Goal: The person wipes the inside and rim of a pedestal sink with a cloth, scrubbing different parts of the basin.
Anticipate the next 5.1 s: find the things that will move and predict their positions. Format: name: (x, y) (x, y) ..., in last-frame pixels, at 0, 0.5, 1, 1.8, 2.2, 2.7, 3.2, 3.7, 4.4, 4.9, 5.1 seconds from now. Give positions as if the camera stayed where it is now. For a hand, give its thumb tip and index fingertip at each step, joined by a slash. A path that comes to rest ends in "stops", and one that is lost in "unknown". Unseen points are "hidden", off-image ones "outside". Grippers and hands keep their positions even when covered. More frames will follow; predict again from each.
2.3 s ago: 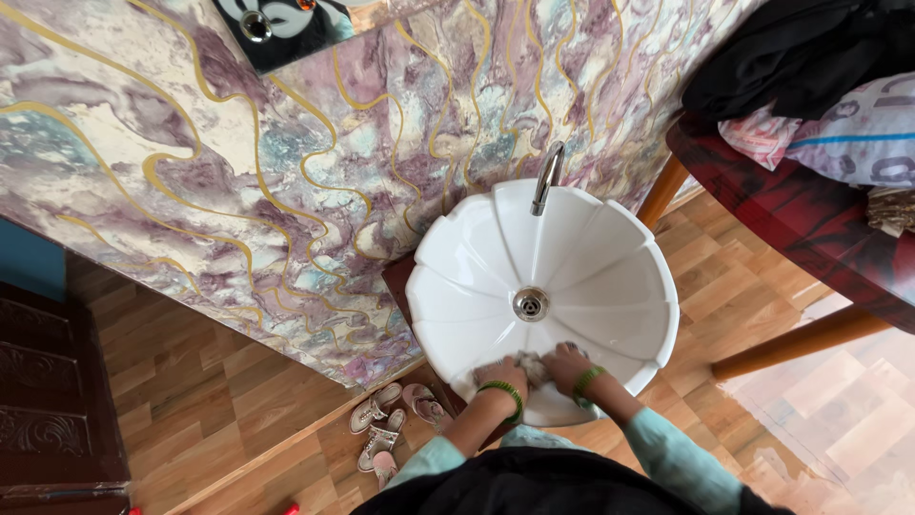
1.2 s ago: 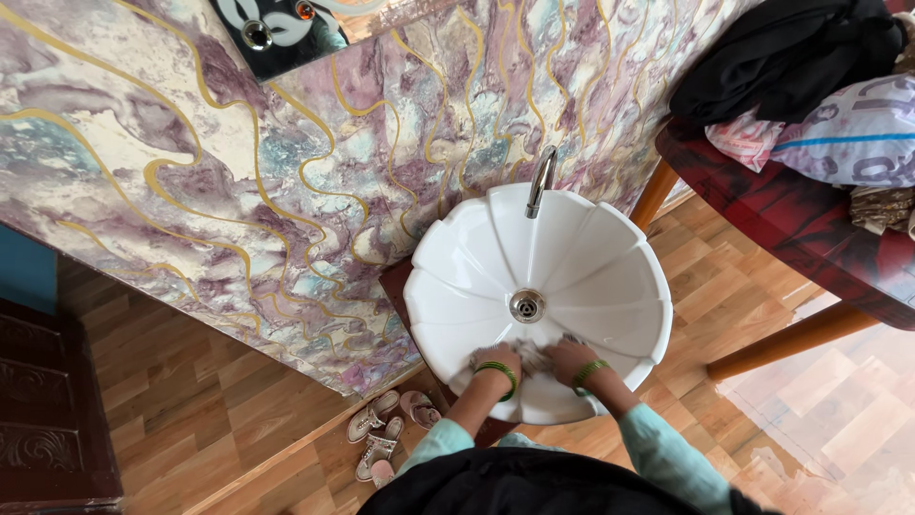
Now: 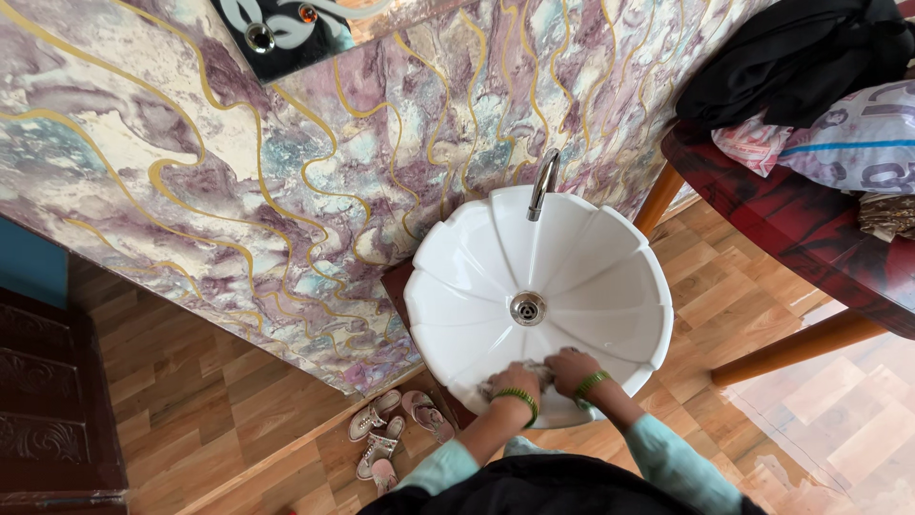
grey patterned cloth: (535, 376) (547, 402) (533, 367) (529, 369) (538, 392) (546, 393) (532, 354) (538, 366) (550, 371) (571, 380) (560, 360)
left hand: (534, 387)/(531, 384) (532, 420)/(521, 408) (526, 380)/(517, 372) (520, 387)/(512, 374) (526, 405)/(520, 400) (536, 413)/(522, 407) (529, 373)/(515, 365) (543, 387)/(529, 384) (552, 382)/(541, 388) (569, 389)/(551, 391) (561, 373)/(545, 374)
right hand: (557, 380)/(550, 372) (572, 402)/(561, 393) (551, 369)/(544, 360) (553, 371)/(542, 362) (562, 394)/(553, 387) (573, 391)/(563, 385) (559, 357)/(547, 351) (565, 367)/(557, 363) (580, 372)/(556, 363) (591, 375)/(575, 372) (580, 355)/(566, 356)

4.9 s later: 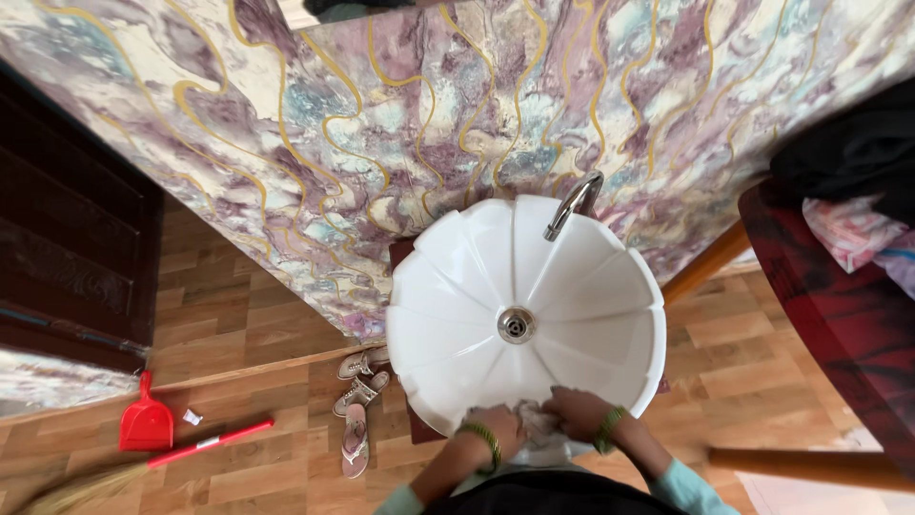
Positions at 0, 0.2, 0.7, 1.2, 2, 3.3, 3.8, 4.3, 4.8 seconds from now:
grey patterned cloth: (533, 422) (531, 396) (545, 396) (520, 356) (529, 363) (541, 359) (576, 386) (563, 384) (535, 365)
left hand: (525, 431)/(510, 423) (526, 411)/(511, 404) (539, 413)/(527, 414) (521, 371)/(506, 362) (538, 382)/(524, 367) (541, 375)/(530, 373) (582, 402)/(563, 402) (564, 399)/(546, 400) (533, 383)/(523, 380)
right hand: (555, 424)/(542, 415) (554, 399)/(540, 394) (571, 395)/(559, 389) (538, 361)/(532, 354) (556, 369)/(545, 362) (562, 358)/(551, 355) (592, 374)/(575, 367) (584, 378)/(567, 370) (556, 364)/(542, 359)

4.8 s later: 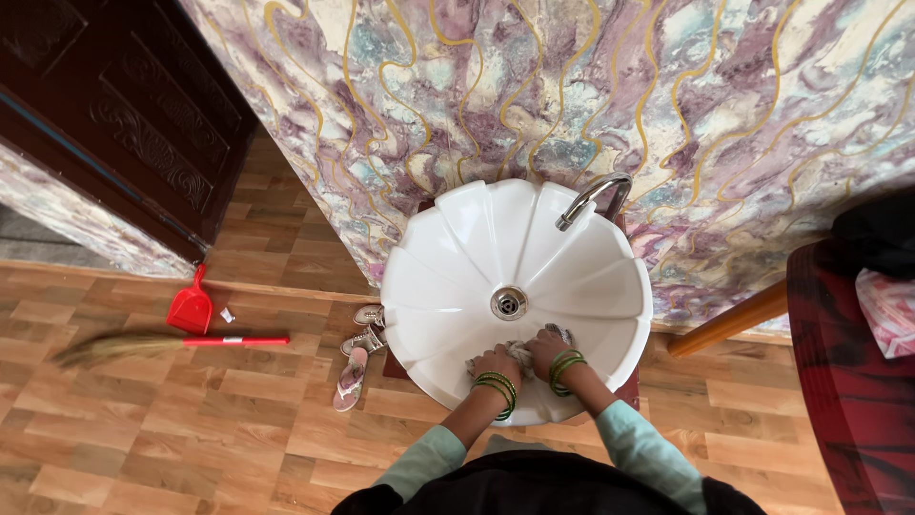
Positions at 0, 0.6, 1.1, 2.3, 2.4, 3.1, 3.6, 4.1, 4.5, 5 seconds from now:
grey patterned cloth: (519, 355) (528, 361) (531, 387) (538, 368) (542, 375) (558, 376) (532, 353) (529, 342) (561, 352) (558, 343)
left hand: (511, 370)/(503, 365) (517, 375)/(510, 369) (524, 404)/(509, 398) (536, 387)/(523, 386) (541, 389)/(526, 390) (557, 402)/(539, 393) (542, 368)/(522, 367) (536, 368)/(521, 359) (564, 385)/(551, 372) (553, 369)/(544, 361)
right hand: (540, 361)/(529, 352) (548, 366)/(537, 356) (553, 382)/(542, 374) (560, 360)/(547, 354) (564, 366)/(550, 358) (581, 370)/(564, 363) (548, 345)/(533, 340) (536, 339)/(528, 335) (583, 342)/(560, 337) (570, 338)/(554, 331)

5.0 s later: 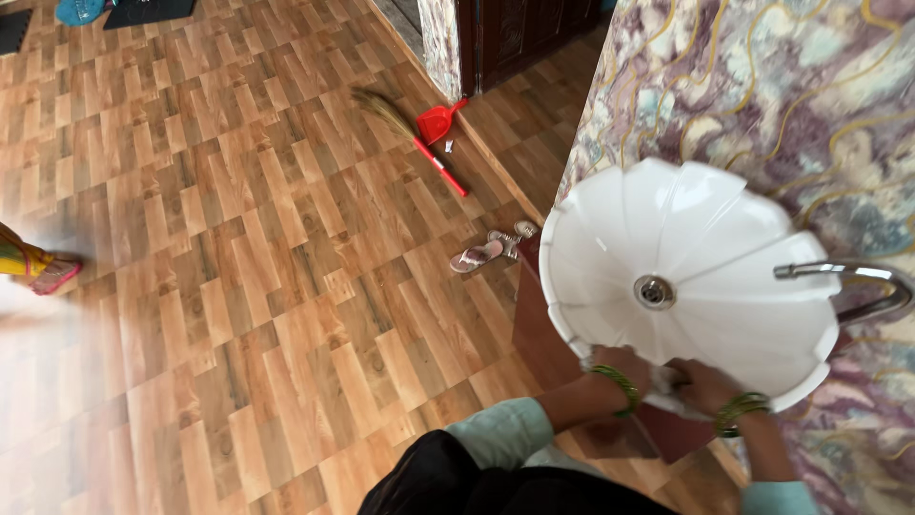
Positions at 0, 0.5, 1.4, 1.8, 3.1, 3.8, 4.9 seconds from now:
grey patterned cloth: (662, 379) (657, 358) (674, 373) (664, 361) (673, 370) (689, 372) (707, 369)
left hand: (636, 389)/(635, 377) (653, 366)/(656, 351) (662, 396)/(656, 377) (655, 410)/(664, 389) (670, 401)/(657, 382) (717, 409)/(685, 394) (707, 400)/(698, 391)
right hand: (677, 388)/(668, 370) (658, 354)/(646, 341) (689, 376)/(671, 360) (682, 363)/(666, 359) (694, 368)/(665, 355) (707, 371)/(689, 351) (735, 368)/(714, 358)

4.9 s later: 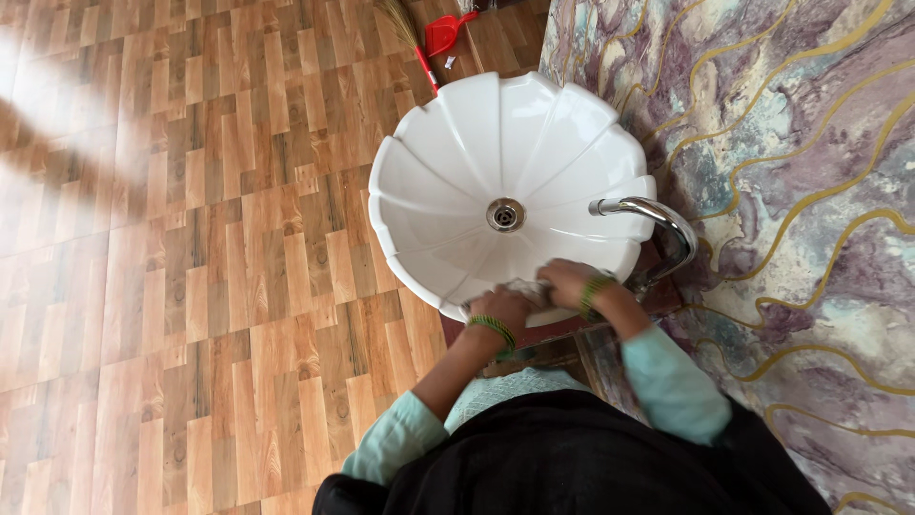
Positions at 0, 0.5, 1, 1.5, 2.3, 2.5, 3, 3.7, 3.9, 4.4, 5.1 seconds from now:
grey patterned cloth: (532, 292) (517, 276) (561, 281) (504, 258) (462, 192) (463, 202) (490, 269) (474, 261) (508, 310) (477, 260) (497, 252)
left hand: (517, 318)/(519, 311) (525, 291)/(522, 290) (562, 314)/(557, 301) (503, 275)/(490, 265) (468, 218)/(458, 194) (468, 233)/(462, 211) (481, 291)/(481, 269) (477, 284)/(465, 260) (490, 338)/(489, 315) (468, 282)/(462, 257) (494, 282)/(491, 256)
right hand: (554, 296)/(544, 285) (523, 277)/(518, 269) (575, 272)/(572, 267) (521, 260)/(517, 250) (495, 223)/(478, 200) (496, 229)/(480, 210) (506, 283)/(499, 268) (497, 276)/(484, 265) (537, 315)/(518, 301) (504, 271)/(490, 260) (517, 273)/(510, 261)

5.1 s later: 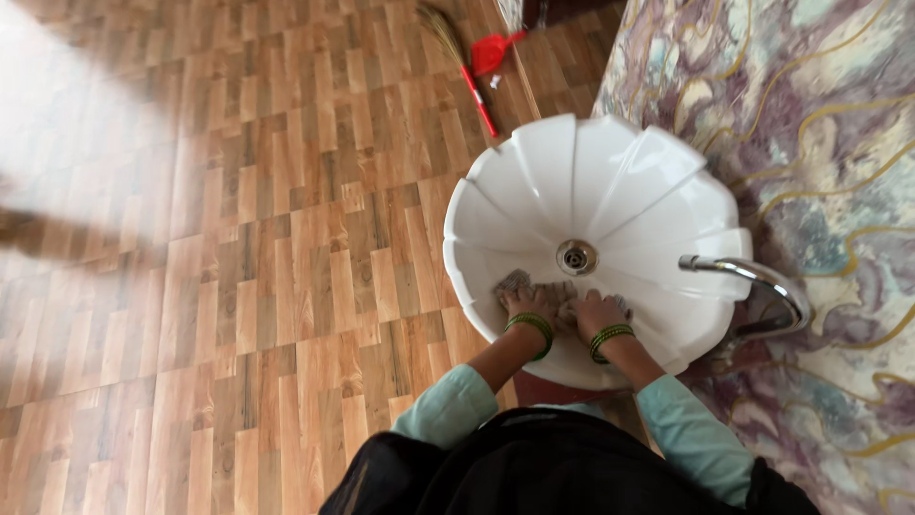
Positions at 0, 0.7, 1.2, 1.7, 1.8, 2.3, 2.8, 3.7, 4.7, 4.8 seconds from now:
grey patterned cloth: (559, 300) (579, 314) (556, 331) (545, 312) (538, 320) (567, 293) (542, 319) (555, 280) (490, 288) (483, 284)
left hand: (555, 331)/(552, 303) (558, 322)/(565, 312) (537, 335)/(545, 328) (524, 315)/(533, 306) (519, 326)/(525, 322) (549, 305)/(564, 292) (527, 325)/(555, 309) (539, 279)/(544, 281) (469, 273)/(481, 282) (465, 273)/(476, 284)
right hand: (582, 324)/(572, 310) (585, 338)/(582, 323) (568, 350)/(560, 329) (555, 337)/(556, 316) (548, 348)/(550, 324) (573, 317)/(574, 300) (538, 339)/(543, 316) (542, 300)/(551, 285) (474, 304)/(486, 300) (473, 304)/(483, 296)

